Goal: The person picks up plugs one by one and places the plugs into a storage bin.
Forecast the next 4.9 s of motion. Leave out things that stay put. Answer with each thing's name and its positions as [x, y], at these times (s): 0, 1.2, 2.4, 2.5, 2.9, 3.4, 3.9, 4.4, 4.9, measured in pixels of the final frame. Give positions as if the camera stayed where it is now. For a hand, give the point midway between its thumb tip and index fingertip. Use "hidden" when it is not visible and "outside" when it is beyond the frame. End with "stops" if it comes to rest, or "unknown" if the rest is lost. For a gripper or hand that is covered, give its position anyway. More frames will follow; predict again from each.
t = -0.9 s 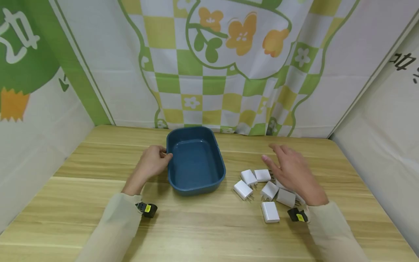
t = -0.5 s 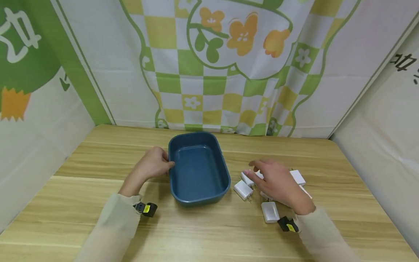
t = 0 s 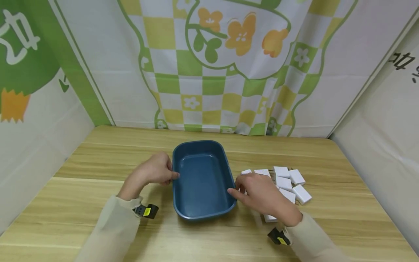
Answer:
blue plastic storage bin: [203, 180] [201, 186] [201, 186] [201, 186] [201, 186] [201, 187] [203, 187] [210, 190] [211, 191]
white plug: hidden [242, 191] [241, 188] [241, 189] [240, 189] [240, 189] [243, 186] [250, 177] [254, 173]
right hand: [227, 190] [235, 183] [236, 189] [235, 189] [235, 190] [235, 191] [235, 184] [244, 176] [246, 172]

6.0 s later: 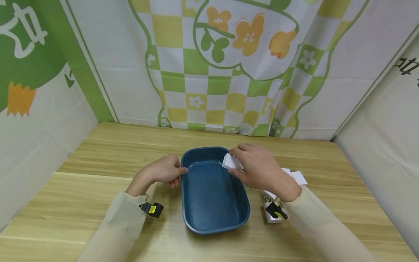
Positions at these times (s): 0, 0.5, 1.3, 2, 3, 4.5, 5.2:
white plug: [230, 162] [211, 157] [199, 163] [196, 171] [194, 172] [195, 169] [196, 169]
right hand: [224, 162] [204, 157] [193, 163] [191, 171] [190, 170] [189, 167] [194, 157]

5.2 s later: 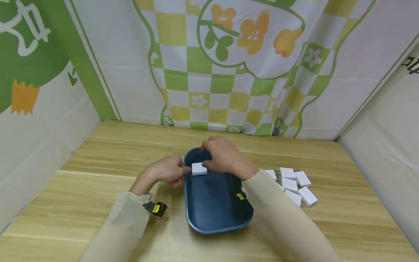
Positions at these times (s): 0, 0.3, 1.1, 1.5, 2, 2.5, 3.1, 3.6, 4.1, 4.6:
right hand: [197, 157] [201, 158] [222, 160] [232, 160] [239, 160] [243, 162] [244, 172] [245, 176] stops

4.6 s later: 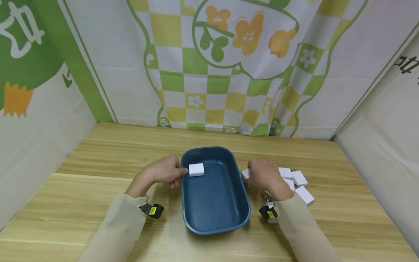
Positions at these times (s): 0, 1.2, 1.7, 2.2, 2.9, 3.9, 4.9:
white plug: [247, 175] [253, 165] [252, 165] [250, 165] [245, 167] [222, 161] [203, 168]
right hand: [243, 177] [244, 163] [243, 163] [241, 163] [237, 165] [215, 159] [197, 168]

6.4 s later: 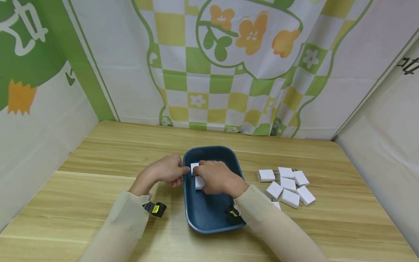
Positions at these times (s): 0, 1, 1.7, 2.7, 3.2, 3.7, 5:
right hand: [195, 181] [195, 182] [193, 179] [192, 177] [193, 176] [193, 174] [210, 164]

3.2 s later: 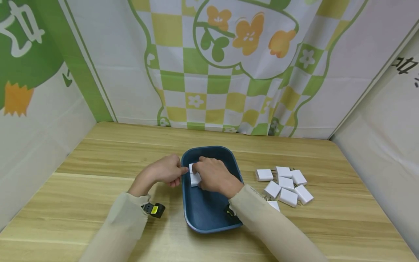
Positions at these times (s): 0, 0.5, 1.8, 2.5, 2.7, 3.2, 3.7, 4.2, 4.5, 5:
right hand: [191, 177] [191, 174] [208, 164] [226, 164] [232, 163] [247, 157] [252, 162] [252, 167] [251, 170] [252, 173]

